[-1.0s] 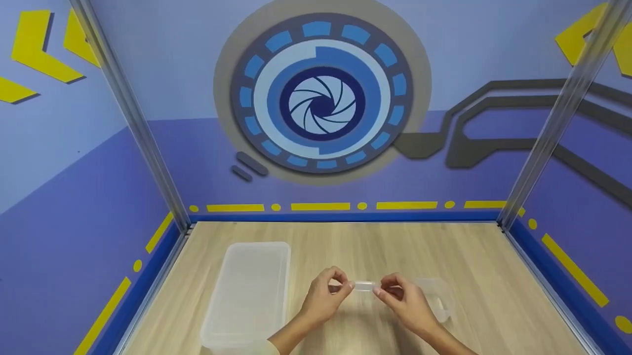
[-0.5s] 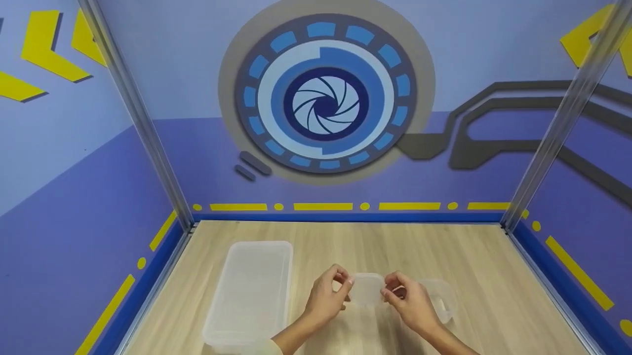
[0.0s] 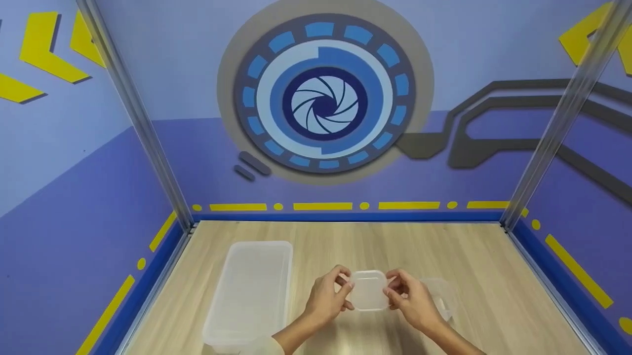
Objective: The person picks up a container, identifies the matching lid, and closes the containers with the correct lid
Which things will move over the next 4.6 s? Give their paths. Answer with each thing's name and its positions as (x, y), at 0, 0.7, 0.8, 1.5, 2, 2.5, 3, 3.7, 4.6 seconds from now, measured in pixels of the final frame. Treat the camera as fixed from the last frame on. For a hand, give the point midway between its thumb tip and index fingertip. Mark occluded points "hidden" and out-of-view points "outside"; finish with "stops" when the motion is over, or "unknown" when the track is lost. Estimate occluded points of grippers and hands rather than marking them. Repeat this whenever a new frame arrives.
small translucent square lid: (368, 290) (370, 285) (372, 284) (387, 272) (392, 270) (399, 267) (406, 267) (420, 266) (430, 275)
left hand: (357, 282) (360, 275) (360, 273) (375, 262) (380, 262) (384, 263) (391, 262) (404, 263) (415, 274)
right hand: (387, 286) (389, 280) (390, 278) (405, 269) (411, 266) (418, 263) (425, 262) (436, 262) (448, 271)

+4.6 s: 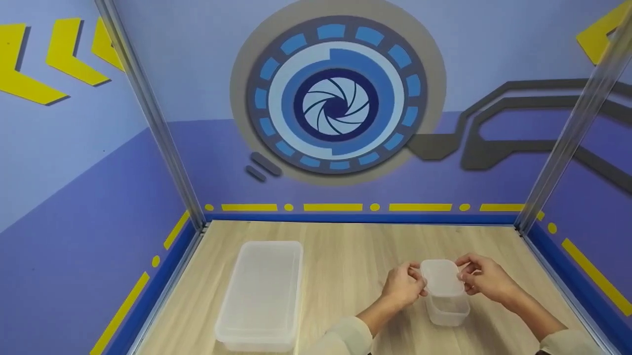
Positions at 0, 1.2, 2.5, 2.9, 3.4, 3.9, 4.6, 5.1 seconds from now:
small translucent square lid: (441, 277) (448, 293) (447, 297) stops
left hand: (426, 276) (433, 293) (433, 297) (433, 298) (433, 297) (433, 297) (433, 299) (431, 291)
right hand: (460, 274) (466, 290) (466, 294) (465, 295) (465, 294) (464, 293) (464, 290) (458, 286)

